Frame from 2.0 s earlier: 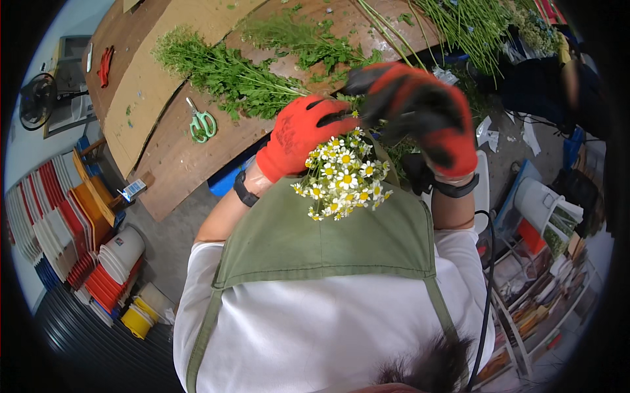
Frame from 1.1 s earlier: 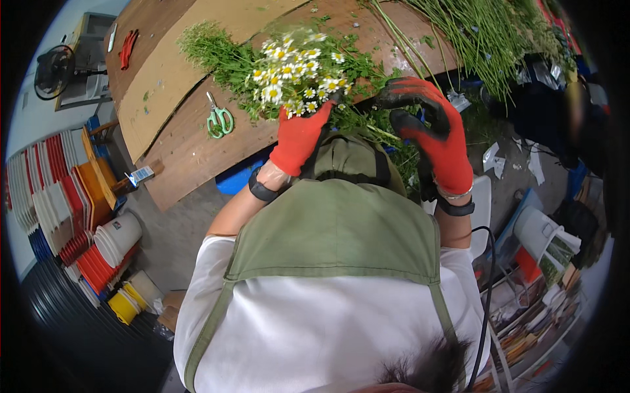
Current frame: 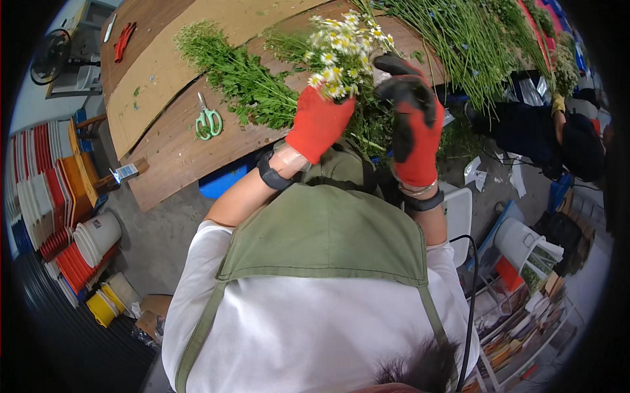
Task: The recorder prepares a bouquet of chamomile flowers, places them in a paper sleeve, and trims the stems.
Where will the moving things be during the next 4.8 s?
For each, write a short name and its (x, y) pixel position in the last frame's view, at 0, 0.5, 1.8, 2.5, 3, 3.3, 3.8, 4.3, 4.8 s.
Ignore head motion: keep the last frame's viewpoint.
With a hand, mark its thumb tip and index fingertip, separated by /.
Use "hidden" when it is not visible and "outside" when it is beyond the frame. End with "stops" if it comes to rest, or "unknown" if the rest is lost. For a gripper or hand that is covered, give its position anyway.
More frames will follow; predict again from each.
chamomile bunch with dense blooms: (346, 71) (350, 70) (365, 91) (378, 6) hidden hidden hidden hidden hidden
small chamomile sprig: (293, 49) (293, 49) (293, 49) (293, 49) (340, 54) (354, 100) (375, 97) (323, 62) (423, 128)
left hand: (353, 100)/(346, 85) (360, 114)/(357, 104) (372, 107)/(369, 92) (291, 93)/(296, 86) (286, 91)/(292, 86) (312, 79)/(322, 57) (372, 86)/(361, 70) (304, 25)/(315, 28) (427, 141)/(426, 114)
right hand: (390, 99)/(383, 81) (372, 109)/(376, 89) (393, 161)/(393, 144) (402, 83)/(407, 63) (382, 105)/(388, 85) (397, 142)/(396, 116) (371, 126)/(375, 105) (413, 162)/(420, 145) (398, 141)/(399, 127)

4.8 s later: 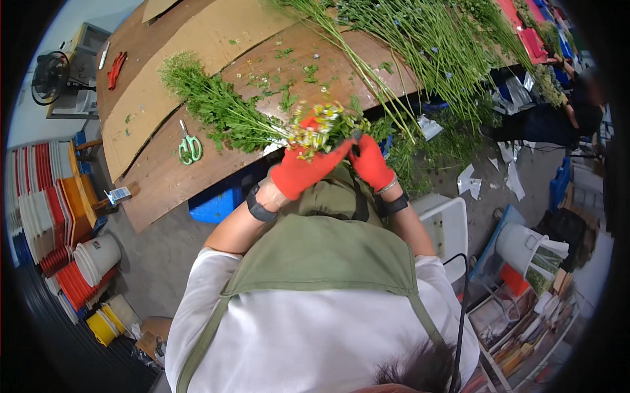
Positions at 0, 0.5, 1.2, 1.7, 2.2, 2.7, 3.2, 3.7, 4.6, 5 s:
small chamomile sprig: (330, 128) (364, 141) (359, 137) (362, 139) (359, 150) (342, 132) (269, 99) (305, 25) hidden hidden
large leafy chamomile stalk: (224, 110) (224, 110) (224, 110) (224, 110) (224, 110) (224, 110) (224, 110) (224, 110) (204, 97) (219, 113)
left hand: (350, 143)/(345, 114) (358, 155)/(364, 122) (354, 143)/(359, 116) (342, 143)/(356, 116) (345, 148)/(355, 119) (332, 138)/(335, 114) (249, 101)/(248, 83) (217, 126)/(224, 121) (182, 122)/(200, 112) (222, 84)/(236, 75)
right hand: (344, 150)/(345, 135) (348, 150)/(340, 132) (368, 144)/(373, 115) (399, 153)/(399, 133) (351, 152)/(355, 123) (431, 134)/(420, 100) (352, 163)/(352, 137) (348, 66)/(353, 52) (320, 135)/(316, 129) (321, 158)/(317, 139)

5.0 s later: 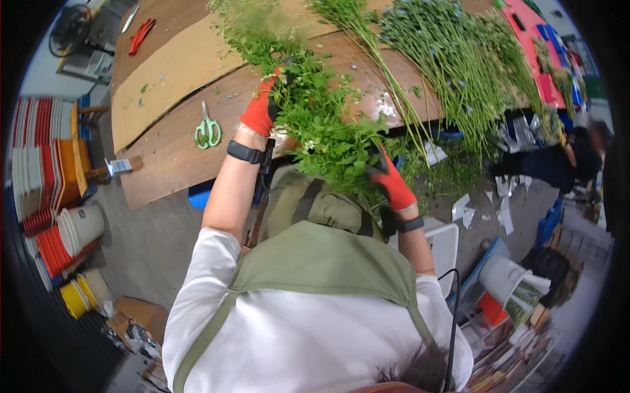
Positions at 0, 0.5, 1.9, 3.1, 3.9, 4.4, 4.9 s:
large leafy chamomile stalk: (310, 103) (288, 109) (370, 135) (278, 109) (269, 107) (270, 107) (255, 92)
left hand: (279, 75)/(294, 69) (238, 76)/(251, 75) (322, 87)/(336, 66) (214, 53)/(224, 57) (209, 40)/(217, 45) (223, 65)/(225, 68) (190, 45)/(196, 47)
right hand: (371, 169)/(365, 150) (431, 172)/(423, 177) (379, 138)/(383, 125) (459, 191)/(454, 183) (407, 208)/(411, 187) (444, 182)/(430, 195) (438, 199)/(449, 195)

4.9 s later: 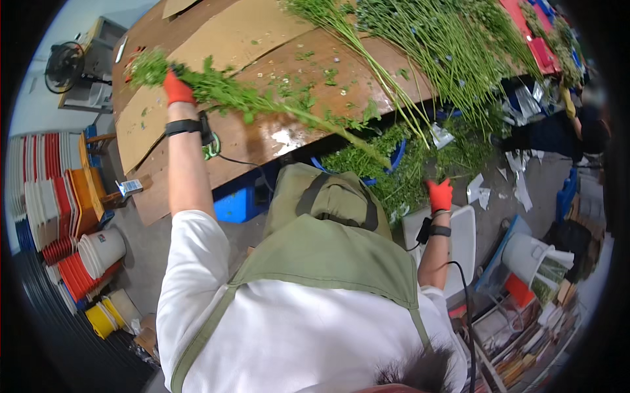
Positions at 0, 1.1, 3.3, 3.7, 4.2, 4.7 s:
large leafy chamomile stalk: (236, 96) (312, 85) (322, 97) (310, 87) (330, 82) (268, 72)
left hand: (172, 65)/(178, 66) (247, 69)/(255, 60) (302, 70)/(313, 44) (279, 43)/(292, 41) (318, 51)/(321, 38) (212, 27)/(226, 26)
right hand: (438, 177)/(450, 173) (346, 144)/(351, 116) (366, 155)/(381, 118) (358, 164)/(354, 148) (322, 111)/(334, 87) (376, 170)/(382, 151)

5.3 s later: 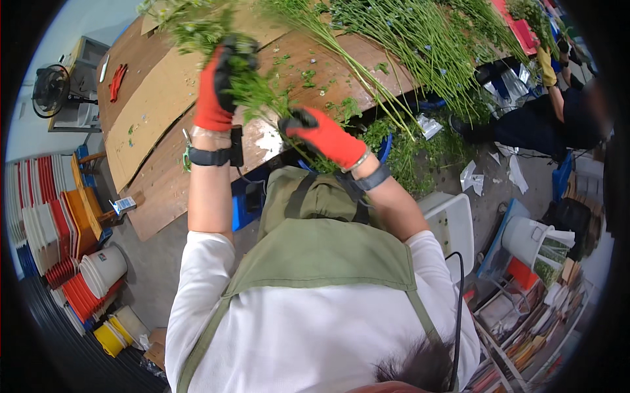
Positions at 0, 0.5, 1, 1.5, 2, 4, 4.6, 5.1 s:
large leafy chamomile stalk: (258, 93) (256, 89) (254, 97) (239, 105) (241, 105) (360, 156) (365, 159) (366, 146)
left hand: (219, 53)/(233, 42) (194, 53)/(209, 42) (192, 55)/(200, 47) (167, 70)/(183, 62) (177, 74)/(190, 68) (340, 165)/(345, 137) (347, 162)/(353, 135) (348, 163)/(355, 133)
right hand: (292, 132)/(286, 109) (357, 141)/(353, 128) (345, 166)/(345, 130) (401, 137)/(396, 131) (397, 131)/(390, 131) (356, 165)/(353, 150) (359, 168)/(356, 160) (429, 132)/(448, 101)

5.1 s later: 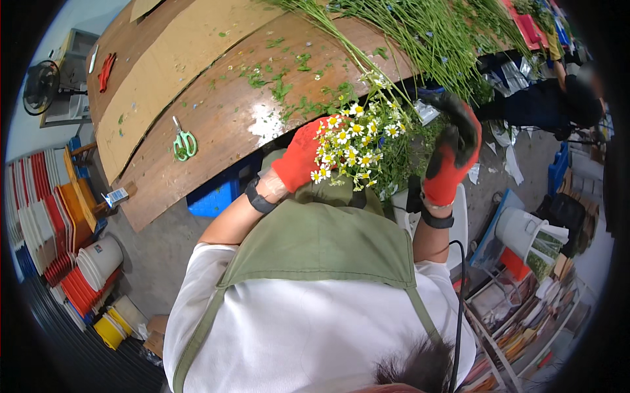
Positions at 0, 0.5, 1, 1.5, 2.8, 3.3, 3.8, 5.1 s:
large leafy chamomile stalk: (360, 142) (353, 160) (360, 160) (350, 171) (302, 106) (280, 91) stops
left hand: (341, 160)/(349, 128) (344, 163)/(352, 136) (347, 161)/(352, 138) (347, 157)/(351, 138) (291, 149)/(298, 138) (265, 110)/(280, 90) (296, 117)/(303, 99) (239, 90)/(244, 74)
right hand: (429, 133)/(451, 100) (363, 159)/(364, 127) (403, 206)/(396, 163) (350, 166)/(349, 133) (344, 150)/(353, 96) (357, 144)/(361, 111) (308, 93)/(304, 73) (341, 159)/(344, 131)

